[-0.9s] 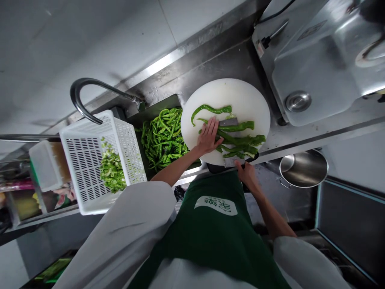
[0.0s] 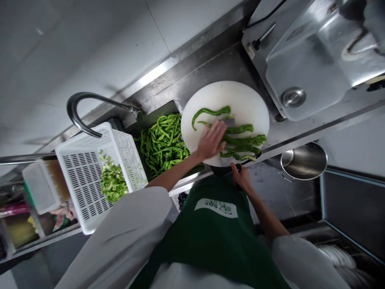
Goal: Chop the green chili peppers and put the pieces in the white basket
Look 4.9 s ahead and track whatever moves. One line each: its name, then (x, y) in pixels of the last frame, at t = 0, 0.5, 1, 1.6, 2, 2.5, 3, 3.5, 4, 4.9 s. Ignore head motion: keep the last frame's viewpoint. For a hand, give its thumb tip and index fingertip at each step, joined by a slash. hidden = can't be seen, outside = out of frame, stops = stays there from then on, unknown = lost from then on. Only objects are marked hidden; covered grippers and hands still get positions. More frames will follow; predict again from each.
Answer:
steel cleaver with black handle: (232, 143) (228, 145) (225, 143) (218, 140) (218, 142) (225, 157) (298, 174) (270, 131) (267, 126) (280, 164)
bunch of green chili peppers: (239, 143) (239, 143) (239, 143) (239, 143) (239, 143) (239, 143) (229, 139) (234, 127) (223, 127) (223, 127)
curved green chili pepper: (210, 112) (210, 112) (210, 112) (210, 112) (210, 112) (210, 112) (210, 112) (210, 112) (207, 104) (238, 149)
left hand: (224, 144)/(225, 127) (221, 142)/(214, 125) (221, 142)/(214, 124) (219, 141)/(213, 124) (224, 148)/(222, 129) (232, 139)/(234, 123) (230, 161)/(236, 140) (229, 116)/(227, 104) (196, 108)/(201, 105) (246, 161)/(249, 147)
right hand: (231, 164)/(235, 173) (228, 164)/(231, 175) (223, 163)/(224, 173) (213, 158)/(214, 165) (218, 159)/(221, 168) (226, 169)/(231, 170) (313, 208)/(322, 211) (274, 154)/(276, 154) (276, 143)/(277, 141) (288, 178)/(294, 183)

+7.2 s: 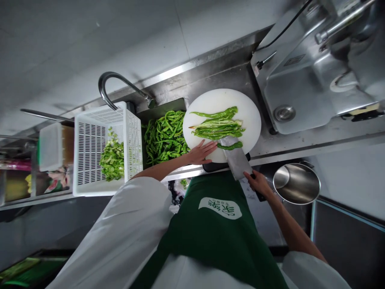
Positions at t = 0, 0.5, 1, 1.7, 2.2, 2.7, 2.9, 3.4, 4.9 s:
steel cleaver with black handle: (239, 162) (234, 160) (229, 160) (224, 160) (220, 156) (243, 167) (261, 164) (253, 133) (241, 123)
curved green chili pepper: (223, 146) (225, 142) (225, 138) (221, 137) (221, 137) (210, 146) (213, 142) hidden hidden
left hand: (212, 161)/(218, 146) (216, 158)/(220, 143) (218, 156)/(219, 140) (219, 156)/(219, 139) (217, 156)/(217, 140) (216, 153)/(218, 138) (219, 144)/(220, 133) (224, 136)/(226, 110) (231, 134)/(221, 111)
right hand: (243, 171)/(249, 177) (236, 167)/(240, 173) (232, 172)/(236, 178) (226, 170)/(229, 176) (220, 169)/(223, 173) (245, 184)/(248, 189) (262, 182)/(263, 186) (255, 153)/(255, 152) (251, 143)/(250, 139)

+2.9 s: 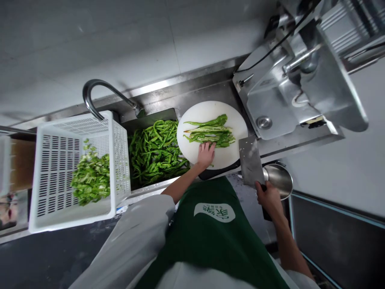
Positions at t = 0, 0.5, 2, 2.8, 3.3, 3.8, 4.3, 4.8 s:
steel cleaver with black handle: (253, 167) (243, 141) (232, 132) (235, 129) (229, 132) (227, 126) (220, 131) (220, 134)
left hand: (214, 152)/(213, 141) (217, 143)/(217, 120) (224, 141)/(214, 121) (224, 148)/(210, 127) (222, 145)/(214, 129) (222, 147)/(208, 127) (217, 146)/(209, 132) (216, 149)/(201, 132)
right hand: (256, 183)/(257, 187) (247, 158)/(246, 156) (242, 149)/(241, 146) (245, 145)/(245, 145) (239, 143)/(240, 144) (237, 140)/(238, 142) (231, 146)/(231, 146) (231, 147)/(232, 148)

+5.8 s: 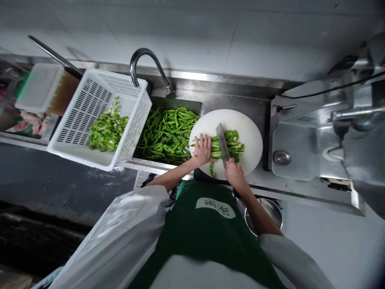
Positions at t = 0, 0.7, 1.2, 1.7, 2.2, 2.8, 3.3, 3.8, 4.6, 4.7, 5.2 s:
steel cleaver with black handle: (224, 147) (224, 144) (215, 145) (226, 146) (215, 144) (208, 145) (210, 145) (204, 148) (199, 149) (200, 149) (207, 146)
left hand: (217, 159)/(210, 137) (217, 155)/(208, 134) (212, 161)/(207, 141) (216, 154)/(211, 137) (208, 152)/(207, 143) (206, 151)/(200, 140) (205, 151)/(206, 149) (203, 153)/(203, 153) (199, 155)/(195, 145) (199, 156)/(195, 145) (211, 168)/(201, 151)
right hand: (228, 163)/(228, 164) (228, 160)/(228, 161) (220, 163)/(221, 161) (231, 160)/(233, 161) (221, 161)/(222, 159) (217, 160)/(219, 160) (218, 157)/(220, 157) (214, 162)/(216, 161) (208, 164)/(210, 161) (208, 162)/(210, 161) (215, 159)/(217, 159)

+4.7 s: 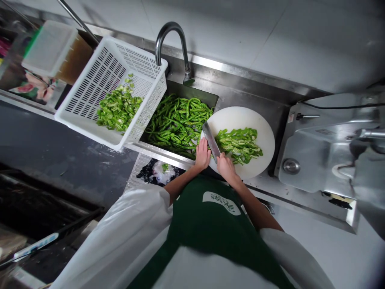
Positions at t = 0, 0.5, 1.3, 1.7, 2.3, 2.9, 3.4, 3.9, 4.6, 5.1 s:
steel cleaver with black handle: (212, 144) (221, 142) (258, 154) (256, 158) (253, 165) (246, 148) (120, 100) (225, 143) (262, 181) (261, 151)
bunch of green chili peppers: (238, 145) (238, 145) (240, 143) (239, 141) (241, 143) (240, 133) (116, 93) (120, 102) stops
small pile of chopped green chili: hidden hidden hidden hidden hidden hidden (217, 133) (232, 137) (248, 141) (251, 139)
left hand: (210, 150)/(207, 139) (219, 164)/(212, 146) (241, 163)/(238, 141) (249, 160)/(244, 142) (257, 165)/(256, 154) (249, 152)/(250, 138) (117, 90)/(106, 82) (141, 103)/(145, 99) (240, 143)/(243, 129) (241, 153)/(247, 134)
right hand: (218, 158)/(220, 158) (227, 157)/(228, 157) (259, 170)/(257, 169) unknown

